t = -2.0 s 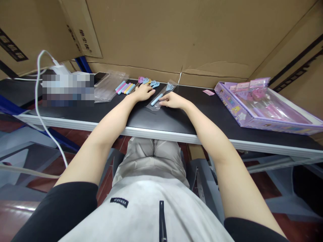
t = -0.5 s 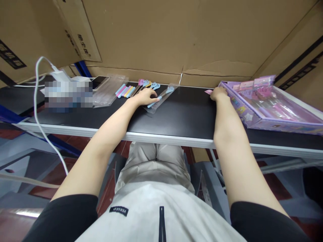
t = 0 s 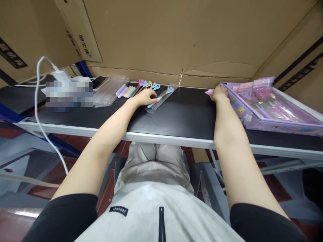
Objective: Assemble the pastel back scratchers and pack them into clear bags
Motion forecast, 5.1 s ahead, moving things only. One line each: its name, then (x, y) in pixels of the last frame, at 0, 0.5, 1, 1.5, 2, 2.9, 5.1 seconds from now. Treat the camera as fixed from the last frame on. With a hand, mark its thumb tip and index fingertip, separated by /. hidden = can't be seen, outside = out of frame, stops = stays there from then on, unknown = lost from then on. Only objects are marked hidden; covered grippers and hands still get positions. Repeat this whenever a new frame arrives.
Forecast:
clear bag with blue back scratcher: (161, 98) (161, 98) (161, 98) (161, 98) (158, 100) (155, 101) hidden
pink label card: (209, 92) (211, 91) (212, 90) (214, 84) (187, 86) (182, 87) (190, 83)
left hand: (158, 100)/(157, 100) (158, 100)/(157, 100) (159, 101)/(158, 100) (157, 101)/(155, 102) (153, 103)/(150, 103) (150, 105)/(149, 104) unknown
right hand: (209, 96)/(214, 89) (210, 94)/(218, 86) (219, 89)/(219, 87) (209, 83)/(213, 82) (189, 85)/(183, 85) (177, 94)/(177, 86) (182, 81)/(185, 79)

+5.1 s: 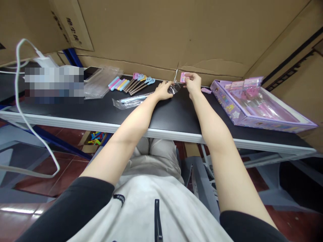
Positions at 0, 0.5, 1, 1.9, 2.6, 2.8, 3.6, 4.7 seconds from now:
pink label card: (185, 77) (179, 82) (176, 82) (174, 84) (174, 86) (174, 86) (173, 87) (171, 87)
right hand: (177, 76)/(180, 74) (177, 84)/(182, 82) (173, 82)/(179, 80) (173, 86)/(176, 80) (172, 84)/(174, 81) (172, 84)/(175, 85) (172, 85)/(177, 84) (169, 87)/(172, 85)

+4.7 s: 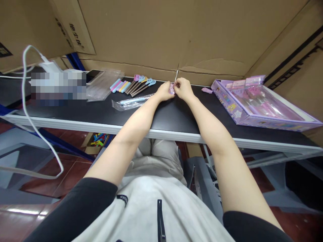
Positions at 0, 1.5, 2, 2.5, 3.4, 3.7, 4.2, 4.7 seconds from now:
clear bag with blue back scratcher: (143, 99) (161, 93) (166, 77) (150, 76) (151, 80) (153, 80) (154, 80) (162, 80)
pink label card: (172, 88) (185, 83) (180, 57) (127, 56) (129, 67) (131, 70) (134, 67) (150, 70)
left hand: (172, 97)/(173, 89) (165, 92)/(166, 89) (163, 83)/(165, 78) (149, 75)/(145, 69) (151, 78)/(148, 74) (154, 79)/(152, 75) (158, 80)/(155, 75) (168, 82)/(168, 82)
right hand: (169, 88)/(172, 86) (188, 82)/(184, 83) unknown

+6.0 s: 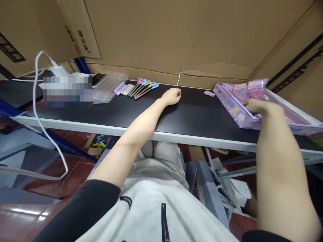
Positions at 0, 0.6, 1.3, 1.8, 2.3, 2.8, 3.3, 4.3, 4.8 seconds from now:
blue-claw telescopic back scratcher: (147, 91) (147, 91) (149, 90) (158, 92) (168, 98) (168, 99) (168, 99) (179, 91) (181, 87)
left hand: (177, 96)/(180, 98) (151, 90)/(153, 90) (147, 95)/(145, 92) (153, 94)/(152, 96) (157, 91)/(154, 91) (133, 90)/(128, 86) (135, 89)/(130, 84) (150, 92)/(148, 88) (153, 88)/(151, 84)

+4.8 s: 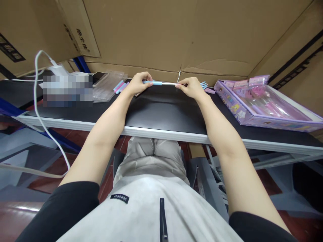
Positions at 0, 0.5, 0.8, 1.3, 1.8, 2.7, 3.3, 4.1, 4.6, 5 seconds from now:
blue-claw telescopic back scratcher: (181, 84) (179, 88) (175, 87) (174, 86) (175, 86) (170, 91) (171, 91) (171, 91) (172, 91) (177, 96)
light blue handle grip: (154, 83) (162, 86) (160, 85) (158, 84) (160, 84) (170, 98) (167, 96) (167, 96) (168, 97) (164, 96)
left hand: (153, 86)/(151, 82) (160, 89)/(159, 86) (158, 88)/(157, 85) (153, 74)/(152, 80) (155, 80)/(155, 81) (159, 95)/(161, 93) (156, 98)/(156, 93) stops
right hand: (174, 85)/(173, 86) (168, 87)/(168, 88) (170, 88)/(170, 88) (172, 87)/(170, 89) (173, 87)/(171, 89) (172, 95)/(165, 91) (174, 96)/(172, 95) (174, 96)/(171, 92) (171, 97)/(166, 92) (170, 98)/(168, 96)

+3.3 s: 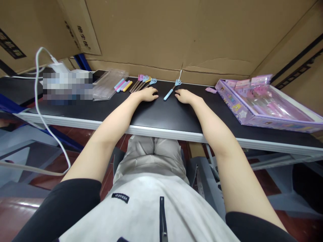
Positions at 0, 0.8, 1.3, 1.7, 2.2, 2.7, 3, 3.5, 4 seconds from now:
blue-claw telescopic back scratcher: (173, 89) (173, 89) (173, 90) (178, 95) (180, 93) (173, 86) (172, 85) (169, 84) (171, 74)
light blue handle grip: (168, 95) (168, 95) (169, 96) (165, 95) (164, 91) (158, 84) (158, 85) (157, 87) (145, 77)
left hand: (157, 96)/(158, 92) (157, 96)/(158, 93) (157, 96)/(158, 92) (157, 97)/(158, 93) (161, 92)/(163, 93) (149, 86)/(153, 86) (157, 88)/(158, 88) (159, 89)/(159, 90) (148, 78)/(149, 80)
right hand: (175, 95)/(174, 94) (175, 95)/(172, 91) (172, 96)/(167, 91) (171, 96)/(169, 95) (166, 93)/(164, 91) (172, 85)/(172, 87) (169, 86)/(168, 86) (172, 76)/(179, 80) (190, 69)/(194, 74)

